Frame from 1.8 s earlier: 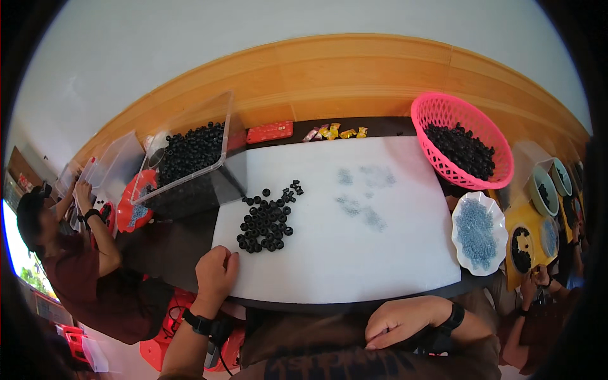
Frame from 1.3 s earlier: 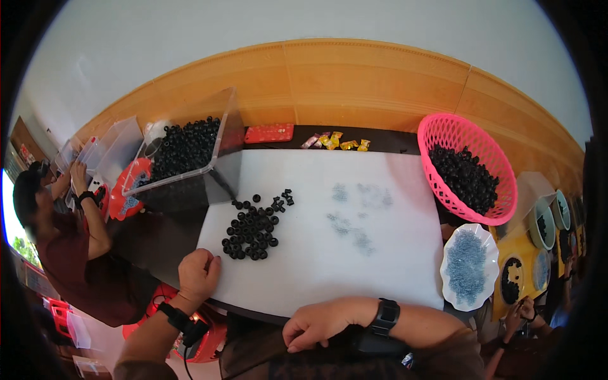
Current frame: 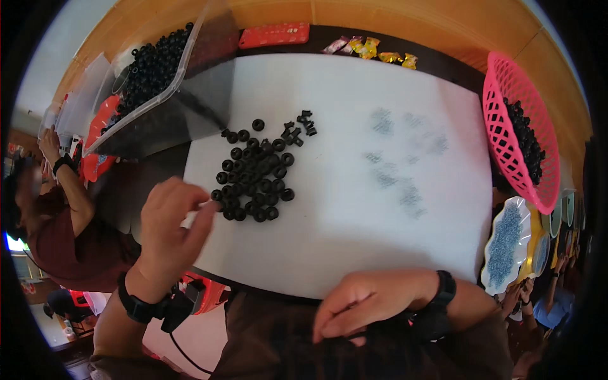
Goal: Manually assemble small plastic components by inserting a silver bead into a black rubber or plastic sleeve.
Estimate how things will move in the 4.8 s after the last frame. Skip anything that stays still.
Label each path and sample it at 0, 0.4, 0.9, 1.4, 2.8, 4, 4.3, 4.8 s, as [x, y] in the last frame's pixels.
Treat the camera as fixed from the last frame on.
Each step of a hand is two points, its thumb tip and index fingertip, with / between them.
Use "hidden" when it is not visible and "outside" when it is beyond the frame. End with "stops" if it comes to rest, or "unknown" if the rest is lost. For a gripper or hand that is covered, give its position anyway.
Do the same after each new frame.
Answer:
round black plastic sleeve: hidden hidden [348, 227] [355, 278] [403, 222] [422, 218] [419, 223] [422, 212]
small silver spring: hidden hidden hidden hidden [377, 198] [386, 215] stops
left hand: [209, 214]/[204, 206] [282, 209]/[290, 190] [322, 237]/[343, 212] [334, 226]/[362, 204] [364, 207]/[374, 187] [370, 218]/[384, 203] [378, 218]/[377, 193] [377, 221]/[379, 193]
right hand: [328, 330]/[316, 339] [338, 333]/[321, 336] [365, 241]/[343, 208] [360, 286]/[359, 274] [408, 229]/[387, 222] [395, 223]/[394, 212] [394, 222]/[394, 211] [404, 215]/[395, 213]

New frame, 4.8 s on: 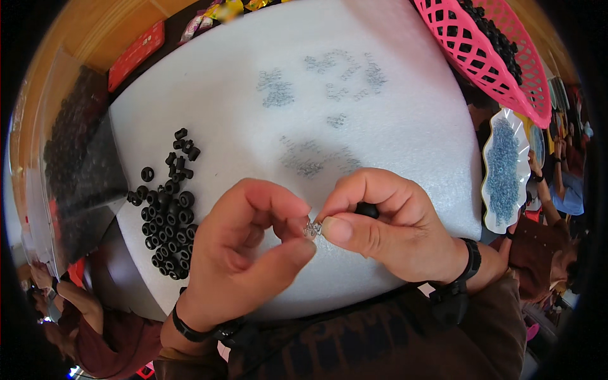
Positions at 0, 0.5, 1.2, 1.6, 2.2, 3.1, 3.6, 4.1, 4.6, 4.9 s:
round black plastic sleeve: [367, 211] [372, 214] [365, 219] [376, 217] [391, 157] [351, 239] [338, 237] [339, 241] [332, 252] [331, 258]
small silver spring: [312, 229] [313, 224] [315, 234] [314, 215] [221, 183] [321, 255] [332, 249] hidden hidden hidden
left hand: [308, 241]/[294, 204] [292, 222]/[287, 207] [308, 249]/[308, 228] [295, 229]/[290, 223] [221, 189]/[218, 171] [296, 262]/[301, 248] [303, 260]/[312, 253] [300, 249]/[324, 237] [320, 267]/[332, 237] [314, 268]/[323, 243]
right hand: [338, 230]/[326, 225] [335, 230]/[330, 227] [333, 233]/[326, 231] [336, 223]/[332, 212] [390, 161]/[355, 128] [369, 198]/[324, 223] [354, 196]/[326, 225] [353, 194]/[328, 230] [351, 225]/[323, 234] [352, 242]/[326, 236]

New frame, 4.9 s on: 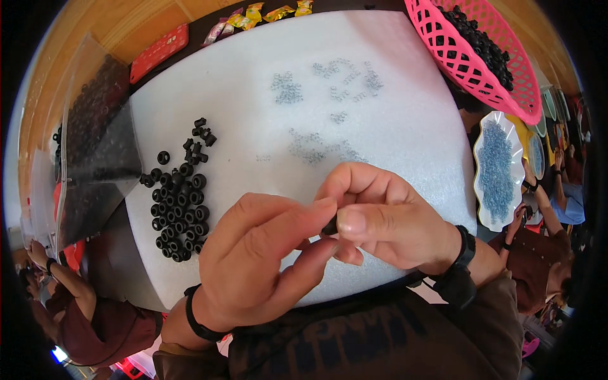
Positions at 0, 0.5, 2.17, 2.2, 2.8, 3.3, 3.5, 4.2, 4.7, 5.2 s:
round black plastic sleeve: [331, 226] [330, 222] [299, 214] [300, 212] [299, 200] [294, 213] stops
small silver spring: hidden [325, 222] [297, 210] [297, 208] [297, 195] [290, 210] [286, 213] hidden hidden hidden
black plastic plunger insert: hidden hidden hidden hidden [249, 203] [262, 209] [269, 212] [278, 215] hidden hidden
left hand: [315, 242]/[324, 207] [316, 246]/[318, 214] [199, 160]/[202, 151] [200, 159]/[204, 150] [243, 212]/[253, 182] [255, 217]/[252, 198] [270, 224]/[256, 204] [266, 224]/[261, 199] [262, 235]/[270, 205] [274, 232]/[276, 201]
right hand: [349, 207]/[327, 206] [351, 197]/[316, 205] [318, 204]/[289, 197] [321, 203]/[291, 195] [316, 199]/[286, 185] [311, 223]/[290, 204] [306, 231]/[290, 209] [297, 237]/[289, 212] [294, 238]/[289, 211] [297, 230]/[291, 214]

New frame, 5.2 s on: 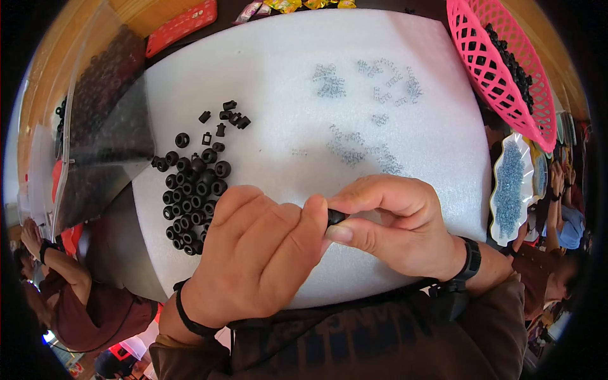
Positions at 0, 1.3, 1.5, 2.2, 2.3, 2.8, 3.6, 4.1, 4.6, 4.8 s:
round black plastic sleeve: [334, 218] [329, 233] [328, 235] [329, 244] [329, 243] [331, 239] [362, 303] [442, 245] hidden hidden
left hand: [307, 232]/[323, 203] [316, 235]/[306, 209] [325, 235]/[303, 210] [338, 250]/[301, 225] [338, 252]/[305, 228] [328, 239]/[301, 228] [351, 303]/[334, 289] [280, 256]/[278, 277] [111, 186]/[126, 214] [159, 139]/[156, 135]
right hand: [338, 233]/[334, 216] [342, 227]/[328, 225] [344, 222]/[324, 221] [343, 226]/[309, 253] [347, 225]/[311, 250] [347, 223]/[313, 240] [393, 283]/[330, 290] [478, 225]/[414, 257] [519, 63]/[463, 45] [395, 102]/[345, 122]

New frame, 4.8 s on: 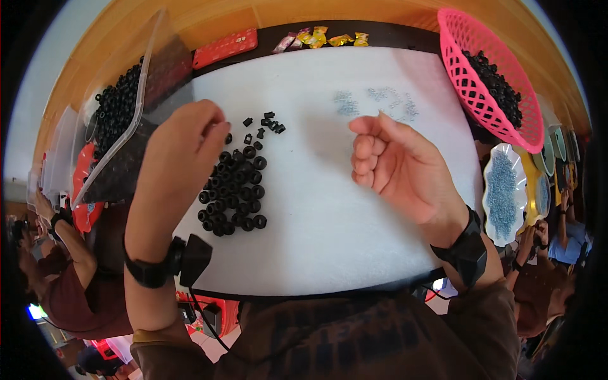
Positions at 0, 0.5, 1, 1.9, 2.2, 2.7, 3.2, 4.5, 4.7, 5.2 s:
round black plastic sleeve: hidden hidden hidden [382, 201] [382, 272] [381, 293] [381, 300] [393, 190] [394, 193] [398, 199]
left hand: [218, 126]/[214, 124] [243, 125]/[237, 117] [262, 176]/[260, 162] [349, 215]/[362, 195] [350, 223]/[364, 206] [373, 177]/[390, 167] [379, 196]/[397, 185] [367, 196]/[377, 177] [372, 230]/[393, 191] [229, 139]/[227, 133]
right hand: [392, 112]/[357, 126] [389, 134]/[356, 143] [364, 159]/[340, 164] [402, 196]/[375, 195] [392, 279]/[382, 270] [388, 297]/[380, 288] [389, 303]/[384, 296] [403, 188]/[379, 185] [406, 191]/[385, 187] [414, 193]/[384, 195]

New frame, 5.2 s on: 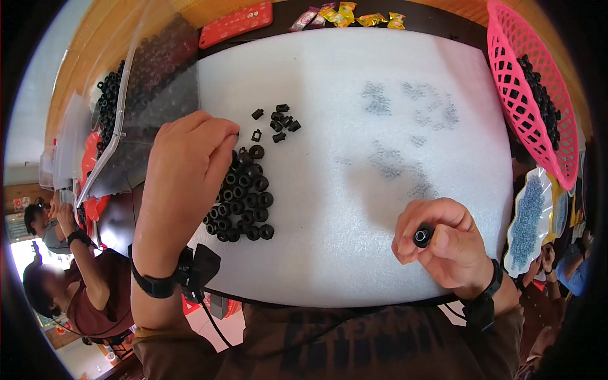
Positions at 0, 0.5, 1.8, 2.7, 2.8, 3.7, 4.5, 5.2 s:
round black plastic sleeve: [423, 236] [423, 229] [452, 188] [425, 217] [424, 218] [418, 219] [413, 219] [408, 232]
small silver spring: [420, 237] [420, 230] [450, 184] [419, 218] [417, 220] hidden hidden hidden
black plastic plunger insert: [257, 136] [263, 128] [395, 219] [412, 222] [411, 222] [399, 218] hidden hidden
left hand: [230, 141]/[229, 131] [254, 131]/[251, 123] [386, 228]/[398, 212] [399, 232]/[410, 210] [400, 232]/[407, 209] [388, 226]/[399, 200] [382, 228]/[408, 201] [382, 240]/[405, 198]
right hand: [442, 233]/[408, 226] [440, 226]/[410, 219] [475, 177]/[441, 192] [434, 224]/[421, 210] [433, 225]/[420, 211] [422, 235]/[412, 221] [414, 233]/[410, 221] [430, 230]/[410, 230]

